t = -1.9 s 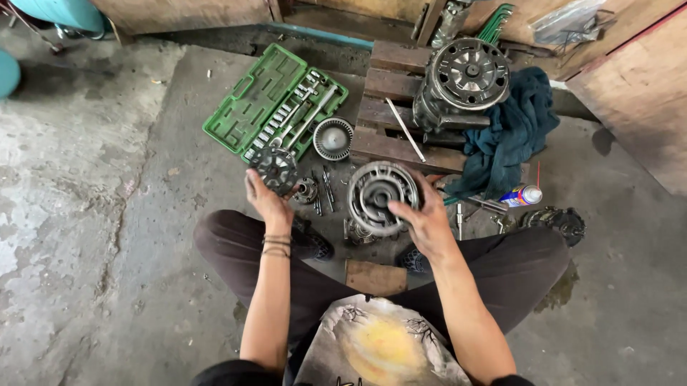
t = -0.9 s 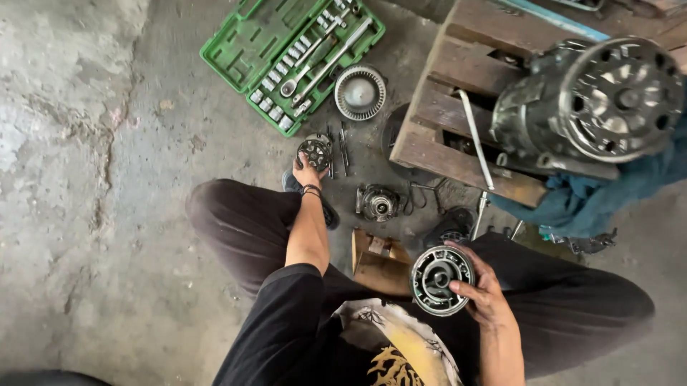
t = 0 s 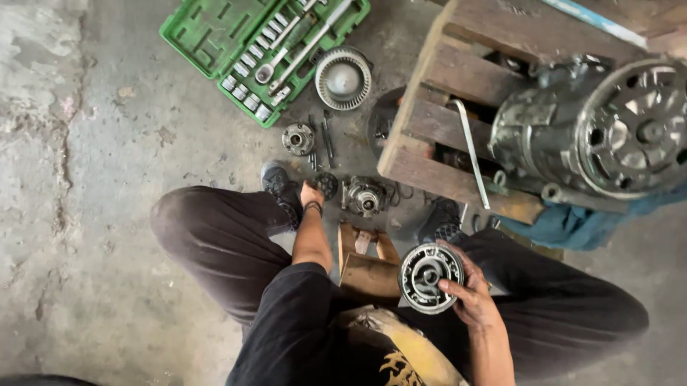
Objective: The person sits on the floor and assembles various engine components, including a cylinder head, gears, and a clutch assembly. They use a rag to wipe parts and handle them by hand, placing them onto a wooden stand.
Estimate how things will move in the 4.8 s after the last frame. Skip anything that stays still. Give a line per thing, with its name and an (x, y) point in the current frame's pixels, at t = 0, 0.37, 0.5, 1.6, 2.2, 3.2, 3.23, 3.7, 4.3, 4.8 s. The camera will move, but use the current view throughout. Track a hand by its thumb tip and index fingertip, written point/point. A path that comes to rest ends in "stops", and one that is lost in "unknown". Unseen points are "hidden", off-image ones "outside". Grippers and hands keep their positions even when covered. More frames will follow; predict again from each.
small dark perforated round plate: (324, 186) (333, 181) (327, 199) stops
round metal compressor end cover: (432, 278) (437, 278) (441, 272) (509, 299) (566, 346) (631, 375) (630, 374) (634, 376) (589, 334) (577, 334)
left hand: (321, 183)/(313, 177) (322, 170)/(310, 164) (319, 158)/(310, 153) (521, 357)/(525, 320) outside/(564, 343) outside outside outside outside/(575, 364) (547, 353)/(546, 326)
right hand: (440, 287)/(440, 246) (444, 288)/(451, 245) (446, 285)/(456, 241) (554, 295)/(512, 251) (636, 336)/(563, 275) outside/(621, 278) outside/(622, 279) outside/(640, 279) (652, 309)/(600, 255) (671, 316)/(564, 281)

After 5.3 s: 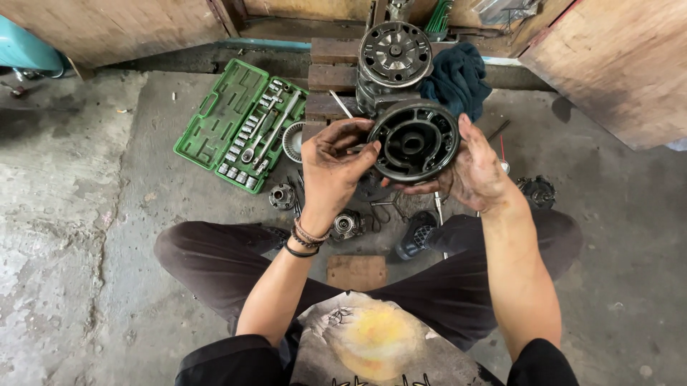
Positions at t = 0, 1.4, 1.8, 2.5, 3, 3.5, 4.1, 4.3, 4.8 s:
round metal compressor end cover: (413, 142) (420, 13) (414, 20) (400, 37) (397, 51) (395, 56) (394, 48) (397, 49) (398, 54)
left hand: (379, 147)/(369, 129) (358, 29)/outside (355, 31)/outside (363, 45)/(366, 9) (362, 61)/(365, 26) (362, 69)/(362, 33) (386, 80)/(372, 11) (399, 87)/(388, 11) (399, 92)/(391, 16)
right hand: (466, 113)/(410, 126) (420, 54)/outside (421, 48)/outside (399, 79)/(401, 3) (396, 94)/(398, 19) (398, 98)/(396, 25) (431, 43)/(410, 6) (410, 50)/(407, 13) (410, 52)/(408, 22)

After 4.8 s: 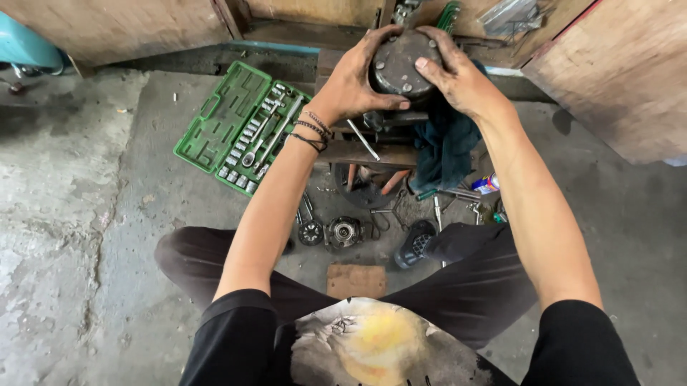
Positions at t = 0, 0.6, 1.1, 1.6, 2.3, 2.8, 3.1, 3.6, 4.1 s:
round metal compressor end cover: (407, 65) (408, 65) (409, 68) (407, 60) (397, 72) (405, 80) (406, 74) (406, 69) (409, 27)
left hand: (407, 105)/(402, 29) (433, 60)/(404, 10) (437, 72)/(410, 23) (424, 93)/(413, 19) (418, 27)/(408, 10) (473, 52)/(462, 16) (408, 121)/(440, 34) (422, 104)/(430, 32) (420, 47)/(418, 6)
right hand: (420, 65)/(419, 34) (460, 79)/(456, 46) (376, 125)/(425, 77) (379, 126)/(428, 71) (372, 128)/(424, 76) (376, 131)/(426, 80) (376, 135)/(420, 82) (378, 132)/(427, 77) (373, 128)/(427, 74)

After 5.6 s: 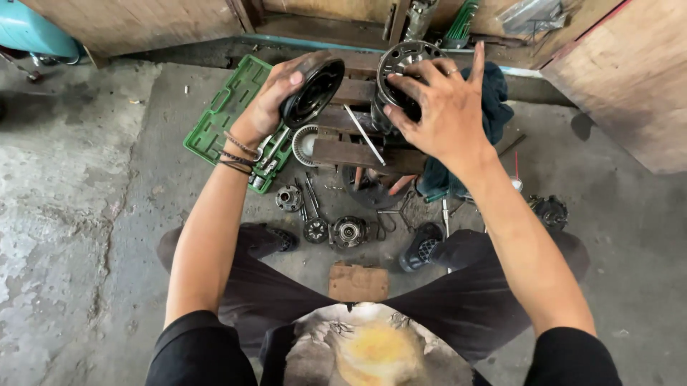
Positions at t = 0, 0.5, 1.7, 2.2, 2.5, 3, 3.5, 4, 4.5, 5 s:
round metal compressor end cover: (312, 90) (323, 96) (411, 28) (413, 29) (427, 30) (420, 54) (419, 63) stops
right hand: (386, 104)/(394, 77) (394, 67)/(393, 63) (441, 2)/(424, 4) (430, 40)/(427, 33) (419, 54)/outside (410, 104)/(423, 25) (408, 109)/(423, 37) (404, 112)/(424, 39) (445, 87)/(428, 36) (436, 66)/(437, 33)

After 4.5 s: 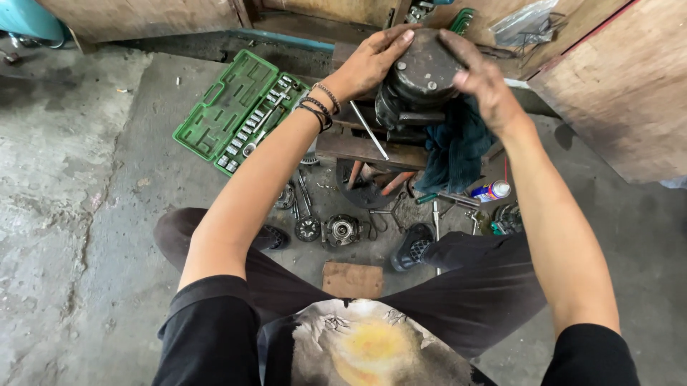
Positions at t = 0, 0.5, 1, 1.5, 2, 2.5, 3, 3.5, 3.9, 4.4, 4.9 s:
round metal compressor end cover: (426, 64) (428, 63) (430, 64) (425, 59) (444, 60) (445, 61) (446, 58) (440, 56) (430, 46) (361, 49) (370, 49)
metal compressor body with shaft: (409, 107) (409, 107) (409, 107) (409, 107) (409, 107) (409, 107) (439, 107) (438, 97) (431, 93) (410, 70) (424, 57)
dark teal rag: (458, 145) (458, 145) (458, 145) (458, 145) (458, 145) (485, 109) stops
left hand: (409, 39)/(421, 29) (421, 59)/(422, 27) (421, 50)/(422, 26) (415, 46)/(400, 29) (457, 108)/(486, 8) (415, 116)/(473, 34) (488, 83)/(464, 25) (463, 99)/(438, 19) (464, 82)/(424, 12) (393, 70)/(371, 32) (404, 76)/(385, 24)
right hand: (457, 84)/(440, 34) (446, 64)/(448, 33) (478, 15)/(479, 3) (449, 19)/outside (454, 129)/(467, 103) (458, 114)/(474, 94) (421, 142)/(418, 149) (413, 134)/(423, 166) (410, 130)/(427, 152) (397, 109)/(424, 111) (434, 90)/(438, 109)

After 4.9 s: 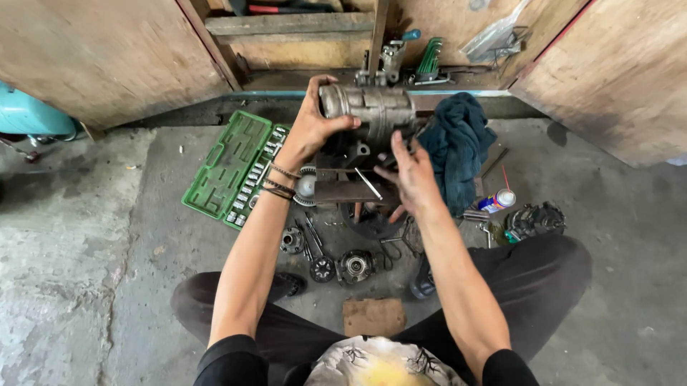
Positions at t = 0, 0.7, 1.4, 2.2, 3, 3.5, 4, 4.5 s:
round metal compressor end cover: (333, 104) (304, 98) (345, 98) (366, 114) hidden hidden hidden hidden
metal compressor body with shaft: (374, 113) (348, 103) (391, 83) (396, 91) (386, 98) stops
dark teal rag: (456, 145) (456, 145) (456, 145) (456, 145) (456, 145) (456, 145) (456, 145) (440, 135)
left hand: (368, 122)/(343, 79) (339, 124)/(300, 65) (372, 117)/(337, 69) (386, 143)/(363, 96) (358, 138)/(326, 88) (360, 104)/(351, 83) (359, 94)/(360, 80) (406, 145)/(354, 88)
right hand: (399, 130)/(411, 141) (376, 101)/(363, 103) (399, 97)/(416, 78) (383, 113)/(419, 91) (370, 124)/(413, 71) (412, 100)/(411, 94) (421, 92)/(420, 91) (448, 74)/(455, 66)

